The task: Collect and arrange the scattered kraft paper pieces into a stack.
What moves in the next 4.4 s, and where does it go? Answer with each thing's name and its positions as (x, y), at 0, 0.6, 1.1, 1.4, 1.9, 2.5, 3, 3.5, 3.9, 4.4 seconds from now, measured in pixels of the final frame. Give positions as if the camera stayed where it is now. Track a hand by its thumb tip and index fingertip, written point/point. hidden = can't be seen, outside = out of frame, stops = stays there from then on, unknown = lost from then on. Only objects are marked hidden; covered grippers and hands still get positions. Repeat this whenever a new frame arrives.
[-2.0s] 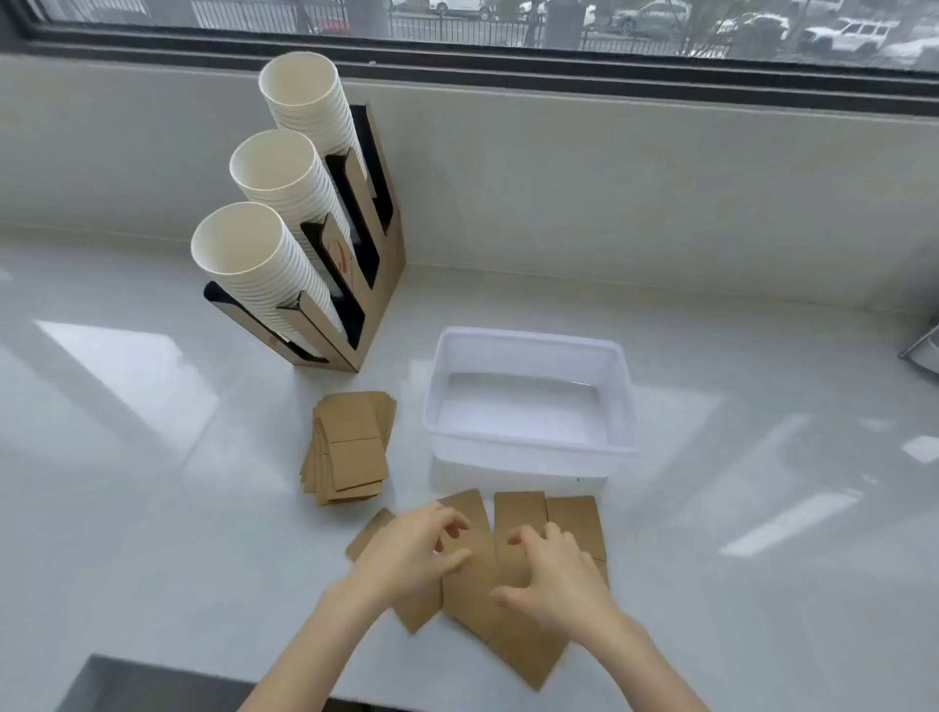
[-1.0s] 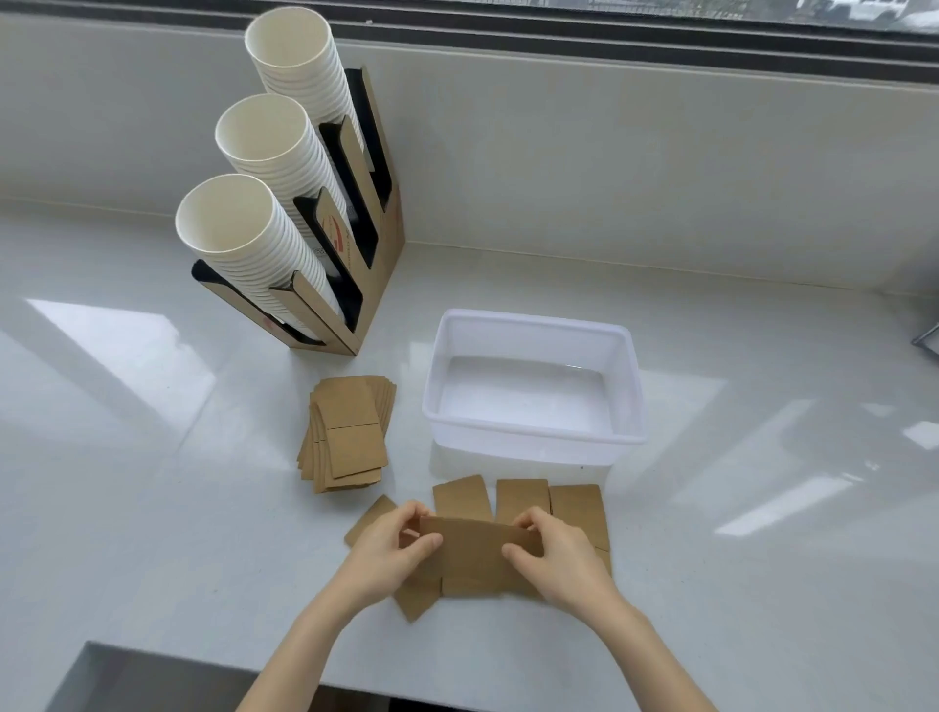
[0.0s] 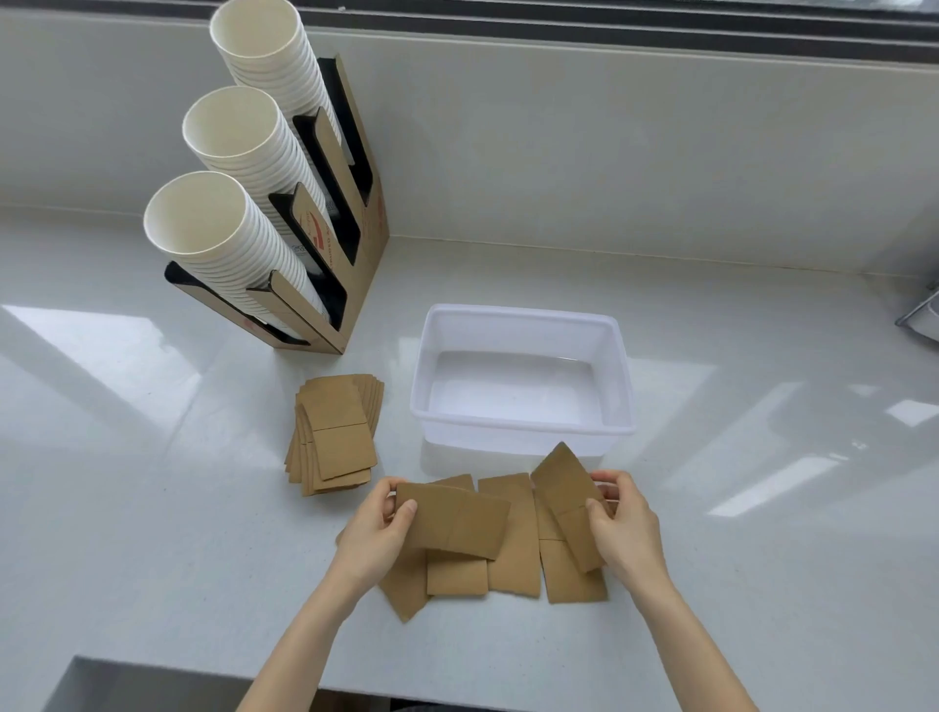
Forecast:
kraft paper sleeve: (571, 505) (495, 534) (458, 519) (443, 509) (440, 513) hidden hidden hidden hidden hidden
kraft paper sleeve: (566, 565) (566, 565) (566, 565) (560, 532) (565, 502) (440, 529) (364, 503) (340, 506) (345, 505) hidden
kraft paper sleeve: (456, 570) (456, 570) (456, 570) (456, 570) (456, 570) (456, 570) (453, 538) (447, 514) (463, 486) (403, 516)
left hand: (411, 496)/(420, 493) (428, 495)/(442, 497) (425, 498)/(424, 480) (406, 490)/(410, 474) (405, 493)/(411, 479) (428, 505)/(417, 487) (346, 487)/(334, 461) (323, 491)/(307, 468) (329, 488)/(316, 464) (388, 498)/(374, 478)
right hand: (594, 497)/(585, 475) (513, 510)/(494, 495) (545, 498)/(553, 479) (549, 537)/(591, 519) (579, 493)/(572, 466) (458, 499)/(447, 472) (439, 526)/(485, 503) (464, 510)/(471, 486) (488, 480)/(474, 462) (418, 492)/(416, 464)

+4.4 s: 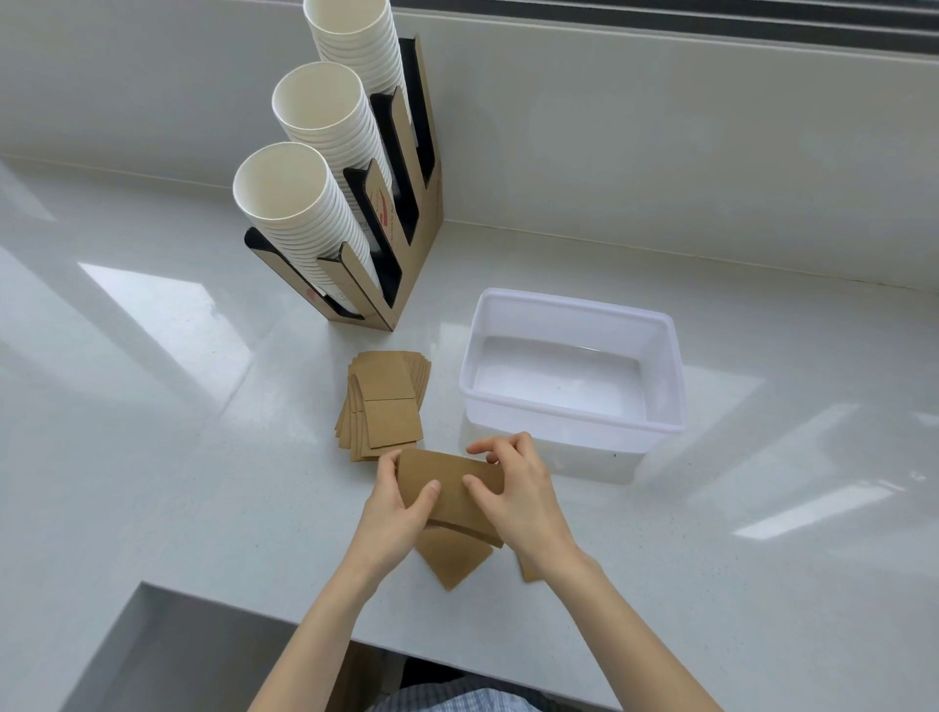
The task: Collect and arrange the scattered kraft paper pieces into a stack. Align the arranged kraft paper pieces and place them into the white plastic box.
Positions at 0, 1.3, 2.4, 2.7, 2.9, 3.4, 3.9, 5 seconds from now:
kraft paper sleeve: (452, 489) (401, 472) hidden hidden hidden hidden hidden hidden
kraft paper sleeve: (528, 564) (496, 468) (354, 473) (352, 478) (362, 476) (388, 473) hidden hidden
kraft paper sleeve: (448, 549) (448, 549) (423, 524) (438, 515) (476, 491) (458, 482) (476, 480) (529, 504)
left hand: (435, 472)/(423, 451) (375, 465)/(361, 444) (329, 465)/(308, 450) (330, 471)/(309, 453) (340, 468)/(318, 449) (395, 467)/(383, 443) (453, 472)/(442, 443) (491, 505)/(492, 468)
right hand: (464, 469)/(463, 442) (488, 500)/(500, 431) (423, 556)/(454, 483) (459, 547)/(468, 493) (488, 526)/(504, 470) (477, 515)/(479, 444) (497, 504)/(518, 429) (565, 517)/(557, 472)

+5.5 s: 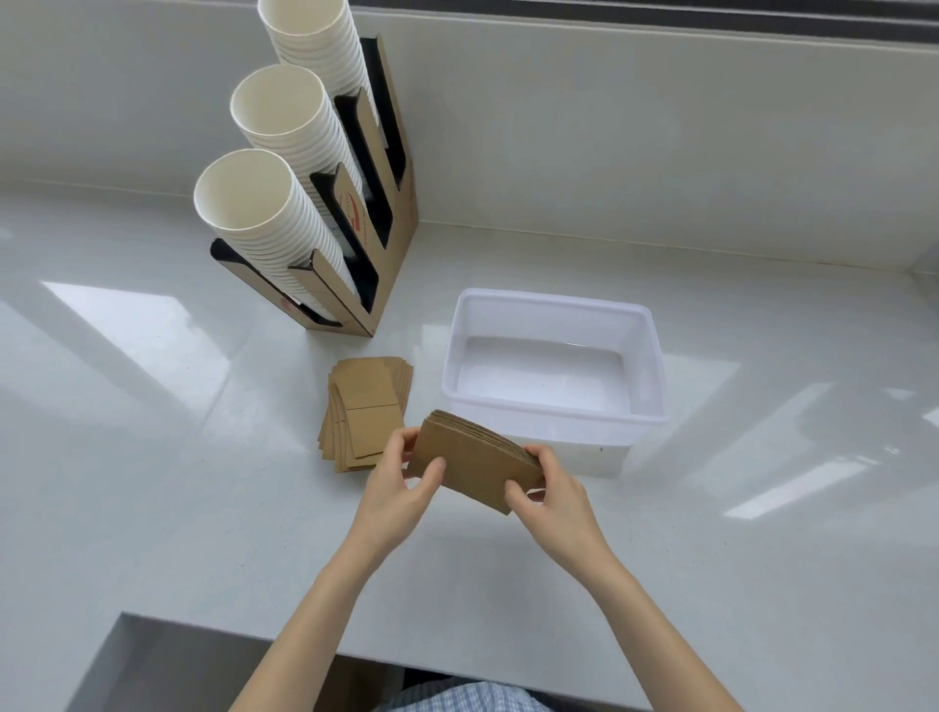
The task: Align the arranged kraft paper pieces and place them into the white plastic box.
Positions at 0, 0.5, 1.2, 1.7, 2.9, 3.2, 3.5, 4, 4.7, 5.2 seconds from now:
kraft paper sleeve: (475, 464) (388, 414) (371, 403) (367, 410) hidden hidden hidden hidden hidden hidden
stack of kraft paper sleeves: (367, 410) (367, 410) (367, 410) (363, 415) (375, 435) (400, 449) (482, 440) (517, 451) (513, 451) (498, 466)
left hand: (438, 454)/(437, 431) (360, 383)/(349, 366) (355, 370)/(345, 346) (351, 379)/(321, 380) (376, 427)/(355, 403) (405, 464)/(385, 415) (479, 483)/(459, 415) (524, 499)/(509, 433) (523, 495)/(506, 425) (500, 515)/(466, 414)
right hand: (504, 479)/(501, 454) (410, 431)/(417, 408) (375, 420)/(393, 416) (364, 407)/(404, 388) (361, 451)/(395, 408) (397, 484)/(416, 413) (475, 492)/(491, 407) (516, 501)/(545, 417) (515, 508)/(539, 431) (522, 527)/(517, 427)

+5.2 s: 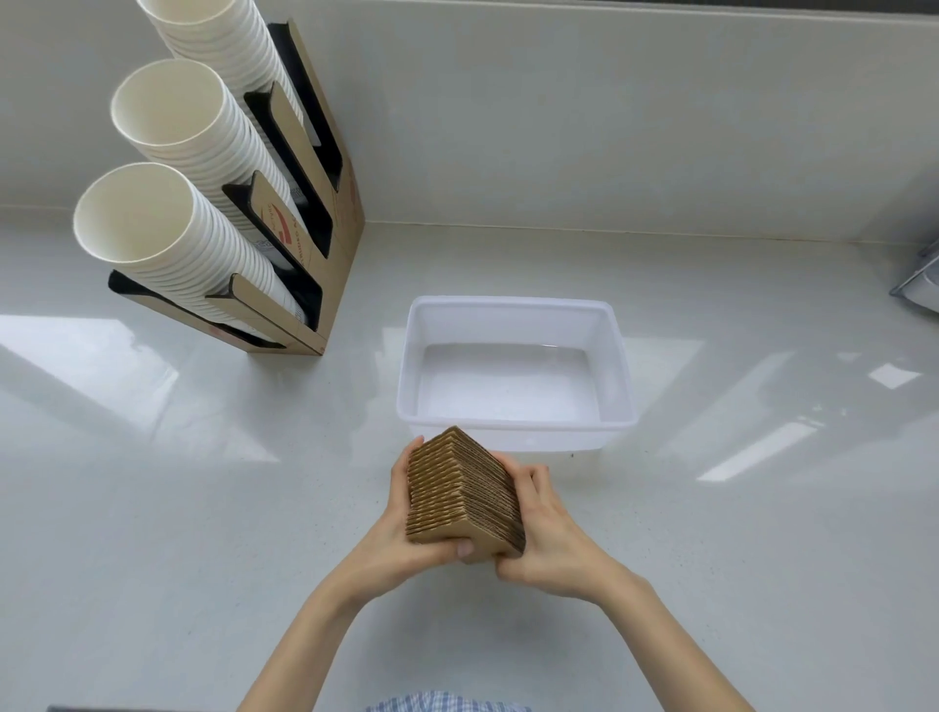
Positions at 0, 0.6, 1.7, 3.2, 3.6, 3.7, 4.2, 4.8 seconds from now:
stack of kraft paper sleeves: (464, 493) (464, 507) (486, 501) (458, 436) (469, 425) (466, 407) (481, 349) (448, 382)
left hand: (469, 551)/(426, 439) (443, 555)/(427, 471) (474, 544)/(450, 461) (455, 428)/(414, 373) (460, 403)/(446, 361) (458, 386)/(445, 351) (413, 316)/(406, 300) (405, 350)/(408, 339)
right hand: (494, 556)/(481, 448) (502, 548)/(480, 440) (505, 540)/(534, 444) (478, 443)/(504, 397) (459, 419)/(470, 378) (457, 401)/(467, 371) (477, 333)/(491, 327) (435, 370)/(470, 356)

